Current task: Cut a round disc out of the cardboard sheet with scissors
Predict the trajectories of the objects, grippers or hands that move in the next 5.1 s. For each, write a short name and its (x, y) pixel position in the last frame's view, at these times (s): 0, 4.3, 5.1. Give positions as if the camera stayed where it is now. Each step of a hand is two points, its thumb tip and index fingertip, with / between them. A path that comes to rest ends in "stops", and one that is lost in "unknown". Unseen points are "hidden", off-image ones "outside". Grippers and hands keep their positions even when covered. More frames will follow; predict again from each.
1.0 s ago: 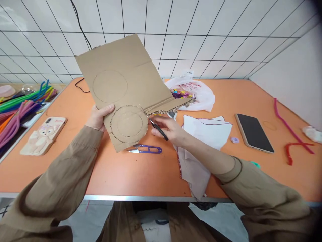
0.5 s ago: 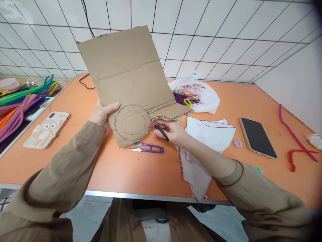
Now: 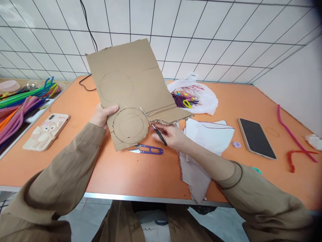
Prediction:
brown cardboard sheet: (131, 91) (132, 88) (138, 98)
black-handled scissors: (154, 127) (146, 140) (147, 143)
left hand: (121, 107)/(119, 98) (106, 100)/(113, 97) unknown
right hand: (152, 135)/(155, 136) (145, 146)/(149, 142) unknown

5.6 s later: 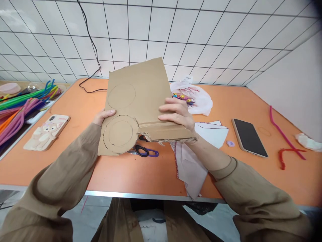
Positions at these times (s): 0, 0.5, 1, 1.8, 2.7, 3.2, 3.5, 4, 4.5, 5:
brown cardboard sheet: (140, 106) (141, 109) (142, 107) (141, 99) (141, 88) (152, 78) (160, 82) (158, 73) (156, 80) (142, 81)
right hand: (165, 121)/(158, 118) (163, 120)/(165, 116) (164, 108)/(165, 105) (162, 110)/(165, 102) (169, 104)/(170, 101) (169, 105)/(170, 103) (162, 113)/(161, 106) (174, 101)/(174, 99) (174, 99)/(173, 99) (146, 139)/(146, 137)

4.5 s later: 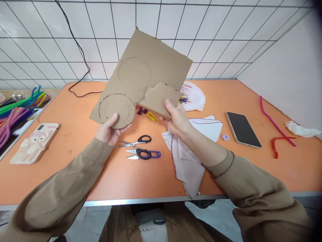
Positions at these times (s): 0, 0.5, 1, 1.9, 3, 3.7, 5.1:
brown cardboard sheet: (146, 79) (132, 82) (133, 82) (129, 85) (134, 86) (146, 90) (150, 87)
black-handled scissors: (135, 145) (134, 145) (134, 148) (138, 147) (145, 124) (145, 121) (144, 121)
left hand: (118, 112)/(116, 104) (111, 111)/(110, 104) (112, 112)/(111, 105) (108, 111)/(107, 104) (113, 113)/(112, 106) (123, 117)/(121, 109) (126, 118)/(122, 109)
right hand: (165, 98)/(165, 98) (141, 141)/(141, 139) (141, 152)/(140, 148) (149, 147)/(147, 147) (143, 132)/(142, 131) (144, 127)/(142, 126) (145, 127)/(143, 128)

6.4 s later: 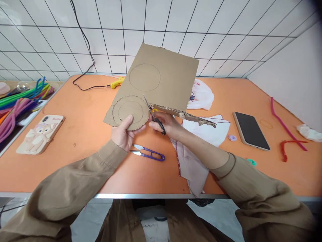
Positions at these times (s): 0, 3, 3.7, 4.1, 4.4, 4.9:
brown cardboard sheet: (157, 84) (168, 92) (168, 94) (160, 75) (134, 63) (136, 70)
black-handled scissors: (153, 117) hidden hidden (152, 125) (147, 126) (141, 134)
left hand: (134, 115)/(126, 105) (133, 116)/(128, 103) (130, 115)/(127, 102) (121, 108)/(122, 99) (110, 102)/(110, 94) (112, 103)/(112, 96)

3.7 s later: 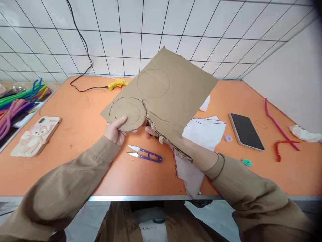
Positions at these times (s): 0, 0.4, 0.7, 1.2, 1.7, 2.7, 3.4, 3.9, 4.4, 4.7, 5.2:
brown cardboard sheet: (165, 95) (157, 77) (131, 66) (133, 72) (151, 76) (155, 98) (146, 91) (159, 89) (153, 89) (150, 95) (148, 99)
black-handled scissors: hidden (150, 126) (145, 127) (139, 136) (140, 136) (138, 141) (135, 139) stops
left hand: (128, 117)/(125, 103) (119, 110)/(119, 100) (107, 103)/(107, 95) (109, 105)/(110, 97) (118, 108)/(117, 99) (130, 117)/(129, 110) (118, 112)/(120, 104) (123, 111)/(120, 100) (94, 97)/(115, 91) (98, 105)/(111, 105) (120, 121)/(124, 112)

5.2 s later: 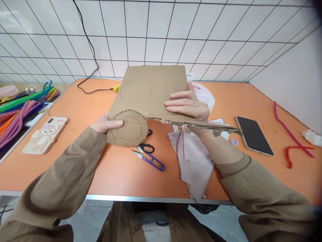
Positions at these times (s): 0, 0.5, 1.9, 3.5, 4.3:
brown cardboard sheet: (152, 101) (142, 73) (124, 71) (138, 75) (151, 83)
black-handled scissors: (144, 144) (144, 144) (142, 138) (158, 149) (171, 119)
left hand: (125, 122)/(129, 114) (122, 111)/(124, 103) (120, 106)/(120, 99) (122, 110)/(123, 105) (129, 115)/(131, 110)
right hand: (180, 119)/(165, 113) (165, 109)/(162, 111) (154, 137)/(144, 138) (168, 150)/(153, 147) (169, 122)/(161, 119)

